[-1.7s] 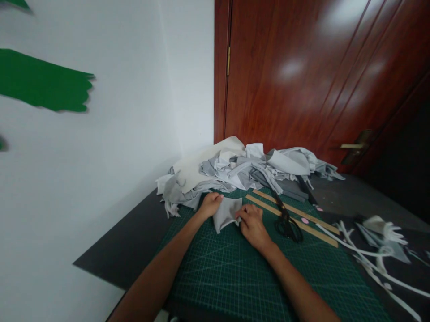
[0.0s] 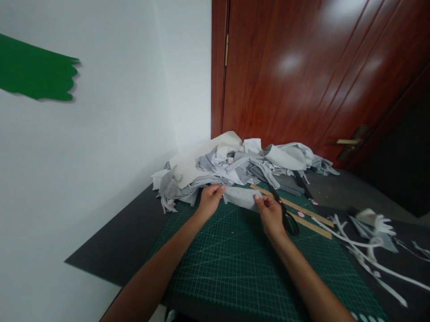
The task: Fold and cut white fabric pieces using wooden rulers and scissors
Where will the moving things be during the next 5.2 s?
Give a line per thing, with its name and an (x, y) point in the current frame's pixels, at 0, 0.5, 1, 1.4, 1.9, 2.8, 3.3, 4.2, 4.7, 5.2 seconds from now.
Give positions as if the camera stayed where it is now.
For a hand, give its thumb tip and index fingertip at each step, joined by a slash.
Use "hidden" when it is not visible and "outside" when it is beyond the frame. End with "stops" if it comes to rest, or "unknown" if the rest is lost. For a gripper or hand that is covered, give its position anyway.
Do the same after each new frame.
light grey fabric piece: (241, 197) (240, 198) (238, 202) (235, 195) (241, 218) (238, 212) (237, 210) (240, 209) stops
left hand: (227, 187)/(224, 195) (232, 190)/(228, 195) (231, 191)/(230, 193) (227, 189)/(226, 186) (238, 199)/(239, 208) (239, 197)/(239, 198) (237, 195)/(236, 197) (254, 214)/(247, 207) (250, 211)/(242, 202) (225, 192)/(221, 197)
right hand: (256, 195)/(257, 201) (259, 193)/(258, 196) (249, 196)/(246, 200) (250, 196)/(248, 201) (247, 203)/(251, 206) (247, 201)/(255, 206) (249, 201)/(251, 203) (255, 198)/(246, 209) (251, 197)/(247, 204) (265, 195)/(271, 198)

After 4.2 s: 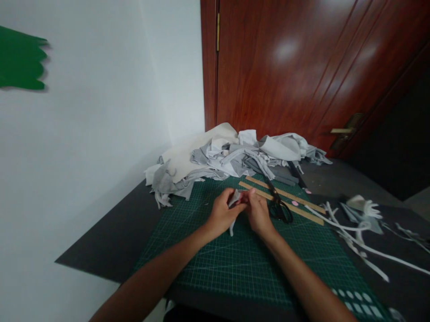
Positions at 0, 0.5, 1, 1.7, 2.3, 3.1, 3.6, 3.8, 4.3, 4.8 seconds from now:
light grey fabric piece: (234, 201) (237, 200) (236, 201) (231, 208) (239, 209) (234, 214) (234, 214) (233, 214) (233, 213) (237, 216)
black scissors: (278, 202) (278, 202) (277, 197) (276, 193) (276, 201) (323, 211) stops
left hand: (248, 205)/(242, 199) (244, 202)/(237, 194) (219, 185)/(215, 190) (213, 193)/(215, 186) (240, 232)/(244, 211) (226, 203)/(225, 197) (220, 202)/(219, 195) (219, 201)/(219, 196) (217, 192)/(219, 184) (228, 202)/(222, 193)
right hand: (249, 189)/(240, 201) (245, 189)/(241, 196) (259, 186)/(265, 189) (273, 195)/(278, 195) (270, 198)/(276, 205) (324, 203)/(324, 211) unknown

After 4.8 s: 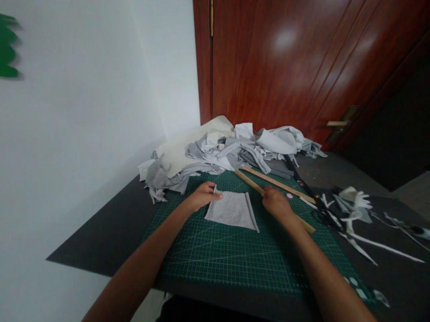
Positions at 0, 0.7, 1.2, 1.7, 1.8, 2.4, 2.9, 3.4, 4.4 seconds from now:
light grey fabric piece: (232, 209) (230, 199) (235, 209) (230, 209) (228, 209) (230, 209) (233, 208) (236, 208) (238, 208)
wooden ruler: (271, 199) (261, 188) (254, 192) (241, 204) (241, 206) (239, 214) (250, 222) (260, 224) (262, 223)
left hand: (223, 196)/(217, 187) (220, 179)/(220, 180) (220, 196)/(218, 198) (215, 197)/(214, 184) (215, 197)/(214, 188) (228, 207)/(226, 200) (230, 207)/(225, 196) (227, 204)/(225, 193) (241, 233)/(247, 210)
right hand: (265, 194)/(264, 193) (252, 192)/(260, 198) (250, 194)/(254, 195) (237, 206)/(245, 202) (236, 207)/(244, 202) (237, 209)/(230, 201) (249, 210)/(249, 209) (256, 214)/(253, 205) (251, 210)/(254, 200)

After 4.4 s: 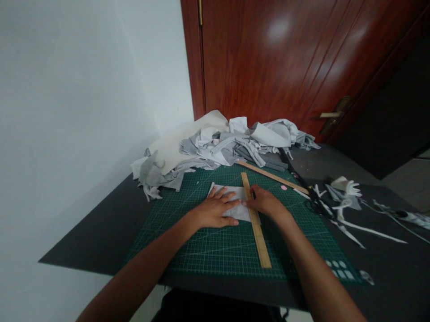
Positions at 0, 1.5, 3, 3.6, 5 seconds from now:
light grey fabric piece: (233, 202) (232, 202) (237, 199) (214, 205) (214, 205)
wooden ruler: (255, 216) (248, 217) (247, 216) (249, 217) (247, 219)
wooden ruler: (272, 176) (272, 176) (272, 176) (272, 176) (227, 196)
left hand: (236, 226)/(242, 204) (240, 216)/(238, 196) (248, 213)/(247, 210) (236, 200)/(229, 187) (202, 203)/(205, 183)
right hand: (246, 204)/(249, 194) (252, 211)/(248, 195) (253, 202)/(246, 192) (241, 205)/(242, 195) (224, 192)/(225, 192)

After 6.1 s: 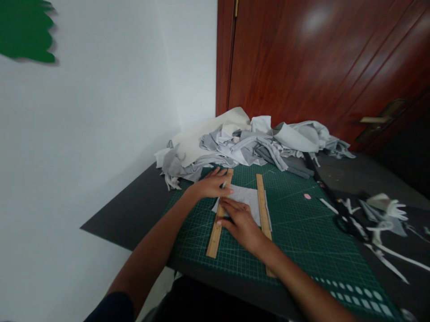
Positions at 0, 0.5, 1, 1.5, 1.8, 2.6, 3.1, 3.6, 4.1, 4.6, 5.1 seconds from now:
left hand: (231, 193)/(231, 175) (231, 207)/(231, 180) (227, 211)/(228, 180) (225, 210)/(228, 179) (225, 210)/(228, 179) (223, 214)/(225, 181) (250, 199)/(243, 174) (260, 225)/(261, 199) stops
right hand: (218, 219)/(216, 205) (247, 206)/(250, 189) (259, 217)/(257, 191) (262, 218)/(262, 189) (261, 218)/(261, 190) (264, 220)/(264, 192) stops

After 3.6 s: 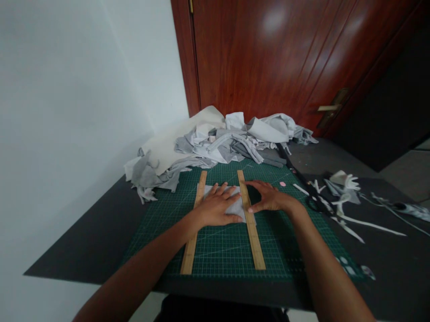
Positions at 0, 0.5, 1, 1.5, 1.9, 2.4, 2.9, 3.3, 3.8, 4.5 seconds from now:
right hand: (248, 214)/(244, 184) (245, 216)/(244, 183) (248, 213)/(245, 184) (248, 215)/(244, 185) (246, 215)/(244, 185) (247, 215)/(243, 186) (251, 216)/(247, 183) (252, 216)/(247, 184) (252, 217)/(246, 186) (240, 209)/(239, 187)

